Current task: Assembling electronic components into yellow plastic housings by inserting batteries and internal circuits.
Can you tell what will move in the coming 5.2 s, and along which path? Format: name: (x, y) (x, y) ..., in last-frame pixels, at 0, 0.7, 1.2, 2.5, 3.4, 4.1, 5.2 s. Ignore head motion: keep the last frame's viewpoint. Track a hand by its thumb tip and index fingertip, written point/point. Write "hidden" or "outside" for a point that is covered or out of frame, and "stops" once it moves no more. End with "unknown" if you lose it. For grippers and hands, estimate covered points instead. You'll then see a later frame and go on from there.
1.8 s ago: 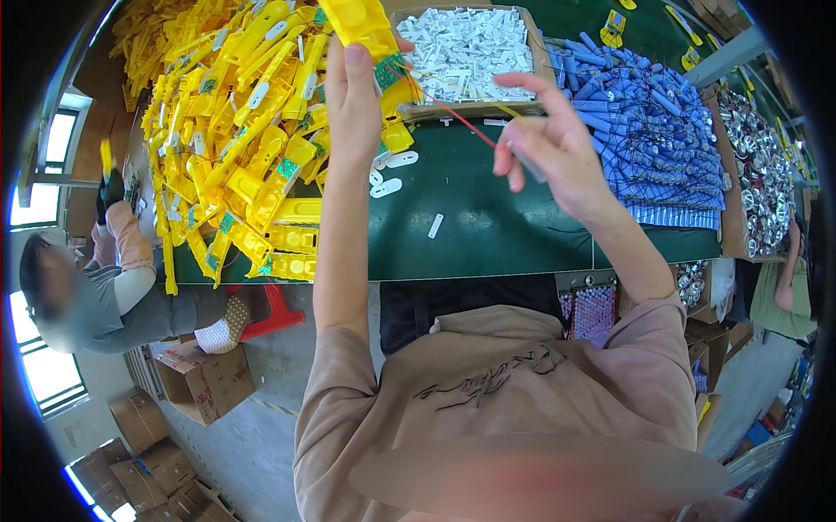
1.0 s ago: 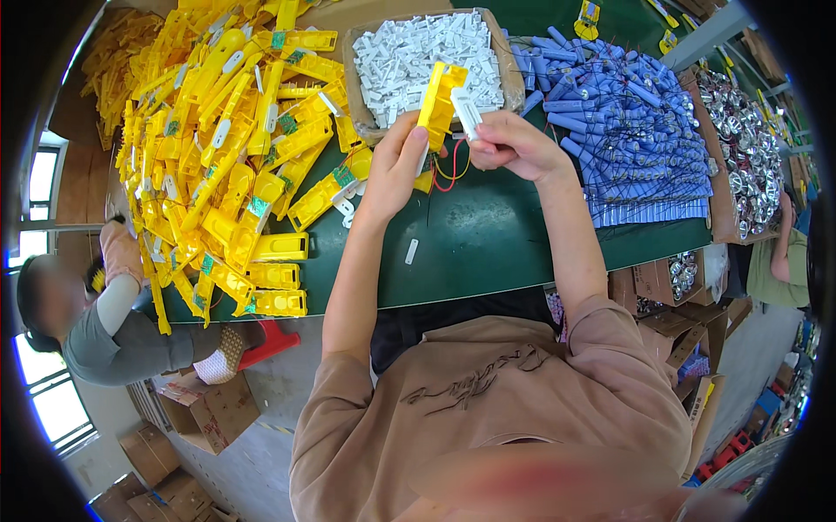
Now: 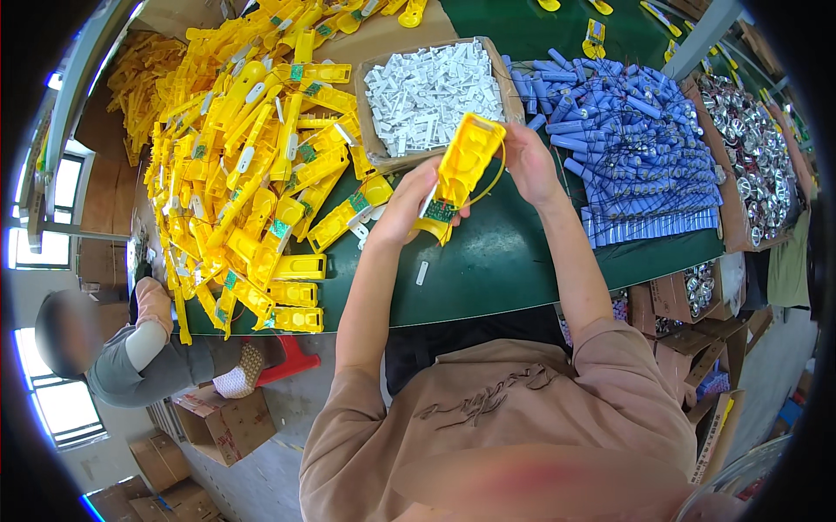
yellow plastic housing with circuit board: (461, 170) (470, 155) (449, 137) (413, 137) (379, 141) (405, 155) (439, 180)
small white plastic clip: hidden hidden hidden hidden (477, 106) (450, 140) (438, 125)
left hand: (429, 162)/(462, 171) (448, 163)/(453, 135) (433, 159)/(432, 134) (422, 164)/(407, 131) (389, 165)/(382, 138) (414, 195)/(398, 152) (436, 207)/(436, 161)
right hand: (500, 125)/(466, 130) (475, 135)/(470, 114) (461, 142)/(461, 141) (431, 178)/(437, 176) (481, 109)/(481, 100) (450, 144)/(440, 133) (441, 132)/(428, 123)

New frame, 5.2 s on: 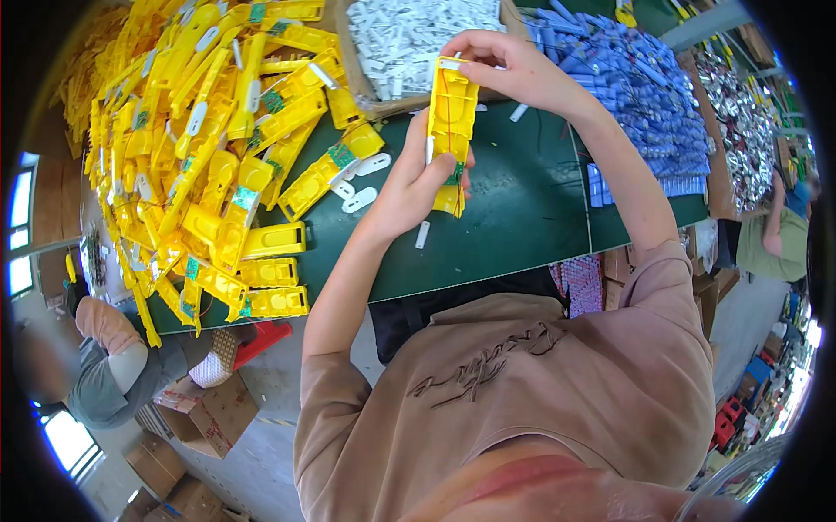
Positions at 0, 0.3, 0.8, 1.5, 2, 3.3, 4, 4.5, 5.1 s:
yellow plastic housing with circuit board: (451, 128) (336, 99) (307, 107) (337, 100) (405, 103) (429, 91) (391, 100) (383, 96) (416, 108)
small white plastic clip: (452, 64) (295, 53) (264, 72) (301, 60) (390, 46) (427, 50) (368, 53) (362, 50) (388, 61)
small white plastic clip: hidden hidden hidden (390, 69) (398, 74) (280, 100) (522, 140) (491, 145) (491, 145)
left hand: (447, 159)/(444, 106) (369, 124)/(349, 92) (341, 128)/(317, 99) (370, 130)/(339, 97) (419, 143)/(395, 91) (436, 149)/(402, 94) (413, 138)/(387, 96) (408, 135)/(379, 98) (432, 158)/(393, 113)
right hand: (457, 72)/(437, 62) (375, 32)/(370, 28) (376, 53)/(376, 41) (403, 79)/(395, 68) (432, 73)/(422, 61) (292, 91)/(288, 85) (532, 144)/(531, 138) (469, 37)/(458, 30) (423, 17)/(416, 14)

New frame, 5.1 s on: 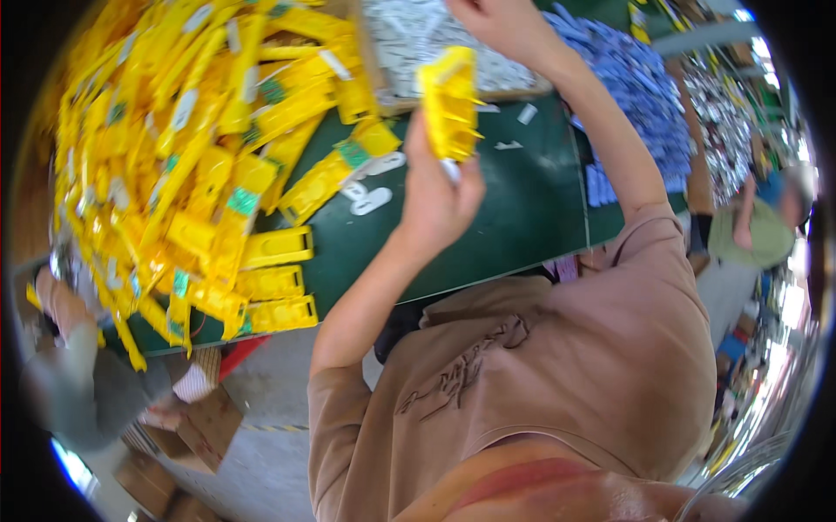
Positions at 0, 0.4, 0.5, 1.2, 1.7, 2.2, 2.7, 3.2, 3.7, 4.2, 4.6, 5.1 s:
yellow plastic housing with circuit board: (451, 104) (457, 105) (457, 109) (449, 101) (449, 106) (467, 122) (464, 123) (460, 118) (433, 107) (457, 111) (458, 113) (520, 103)
blue cylindrical battery: hidden hidden (590, 111) (501, 140) (542, 118) (486, 123) (475, 120) (471, 108) (433, 95) (464, 115) (459, 108) (527, 85)
small white plastic clip: (427, 51) (447, 63) (452, 66) (444, 53) (445, 50) (476, 71) (466, 67) (456, 62) (424, 48) (456, 57) (455, 55) (522, 34)
small white plastic clip: hidden hidden hidden hidden hidden hidden hidden hidden (504, 61) (520, 82) (498, 110) hidden
left hand: (461, 157)/(428, 108) (468, 157)/(447, 104) (468, 158)/(450, 105) (461, 146)/(442, 97) (462, 144)/(442, 96) (475, 151)/(464, 105) (471, 151)/(458, 103) (464, 145)/(458, 107) (444, 129)/(439, 104) (467, 151)/(454, 103) (469, 150)/(450, 100) (495, 165)/(477, 97)
right hand: (462, 10)/(451, 5) (590, 132)/(588, 118) (586, 127)/(584, 115) (519, 156)/(504, 145) (536, 100)/(531, 84) (484, 102)/(487, 94) (478, 101)/(476, 70) (473, 112)/(476, 64) (513, 68)/(507, 59) (536, 86)/(527, 73) (512, 123)/(508, 105) (536, 89)/(520, 60)

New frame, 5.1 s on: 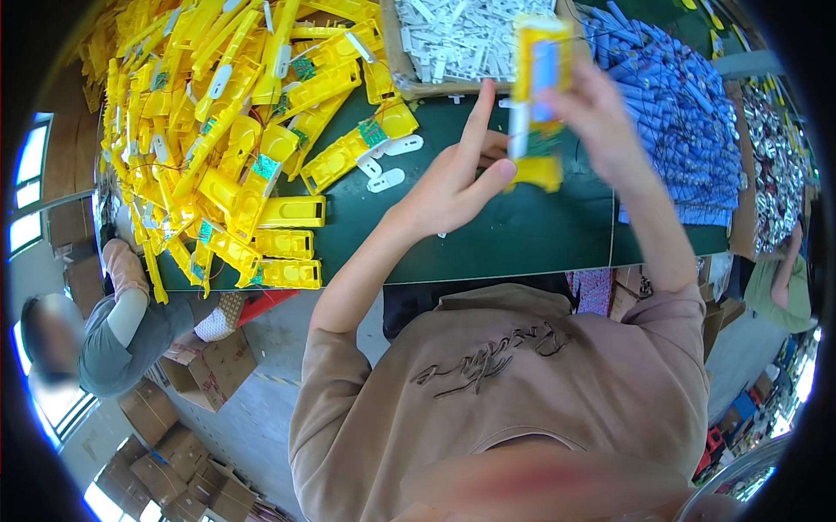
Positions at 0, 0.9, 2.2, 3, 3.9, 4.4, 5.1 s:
yellow plastic housing with circuit board: (539, 98) outside outside outside hidden hidden hidden
yellow plastic housing with circuit board: hidden (268, 22) (370, 15) (364, 38) (494, 151) (495, 138) (483, 95)
left hand: (502, 160)/(489, 88) (282, 25)/outside (346, 44)/(402, 27) (341, 71)/(371, 54) (464, 170)/(472, 176) (460, 145)/(484, 139) (461, 116)/(468, 95)
right hand: (551, 83)/(541, 52) outside (480, 168)/(452, 161) (530, 124)/(500, 97) (538, 92)/(525, 95) (511, 112)/(497, 81) (487, 124)/(502, 105)

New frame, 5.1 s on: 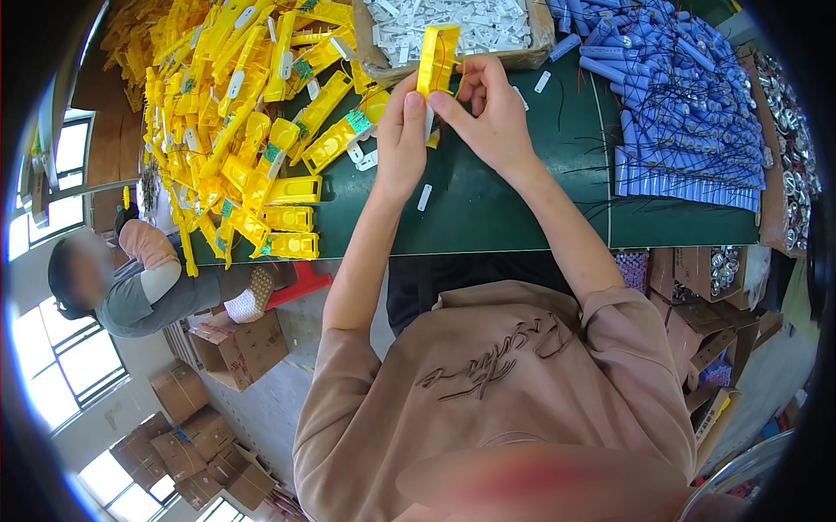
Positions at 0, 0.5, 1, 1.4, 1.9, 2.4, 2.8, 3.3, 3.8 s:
yellow plastic housing with circuit board: (436, 72) (427, 76) (414, 56) (429, 47) (425, 59) (438, 62) (450, 69) stops
blue cylindrical battery: hidden hidden hidden hidden hidden (582, 75) (479, 54) (459, 61) (452, 64)
left hand: (416, 93)/(429, 75) (423, 95)/(423, 69) (416, 73)/(415, 53) (439, 72)/(430, 52) (433, 87)/(433, 61) (442, 90)/(444, 61) (451, 94)/(453, 63) (461, 98)/(457, 63) (455, 99)/(452, 62)
right hand: (437, 95)/(459, 78) (449, 84)/(447, 89) (441, 98)/(448, 94) (448, 97)/(453, 93) (554, 80)/(542, 68) (576, 70)/(566, 50) (479, 43)/(473, 22) (457, 57)/(458, 41) (452, 64)/(442, 27)

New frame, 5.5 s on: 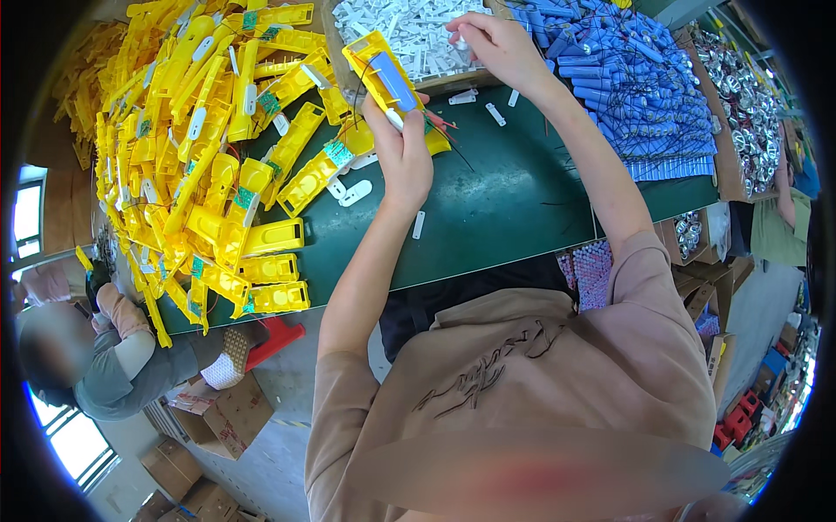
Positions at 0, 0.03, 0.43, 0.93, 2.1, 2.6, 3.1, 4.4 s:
yellow plastic housing with circuit board: (389, 86) (389, 86) (411, 88) (448, 100) (508, 36) outside outside hidden
yellow plastic housing with circuit board: (242, 207) (242, 207) (242, 207) (242, 207) (242, 207) (223, 182) (226, 126) (423, 263)
blue cylindrical battery: (393, 82) (393, 82) (418, 88) (455, 98) (504, 5) hidden hidden hidden
small white plastic clip: (456, 37) (456, 36) (450, 48) (455, 48) outside hidden hidden hidden
left hand: (410, 111)/(390, 83) (410, 111)/(391, 83) (429, 120)/(407, 85) (451, 133)/(439, 89) (375, 133)/(343, 89) (262, 196)/(255, 183) (182, 138)/(184, 138) (422, 311)/(372, 243)
right hand: (459, 36)/(450, 27) (460, 34)/(449, 27) (463, 56)/(452, 53) (473, 52)/(477, 62) outside outside unknown

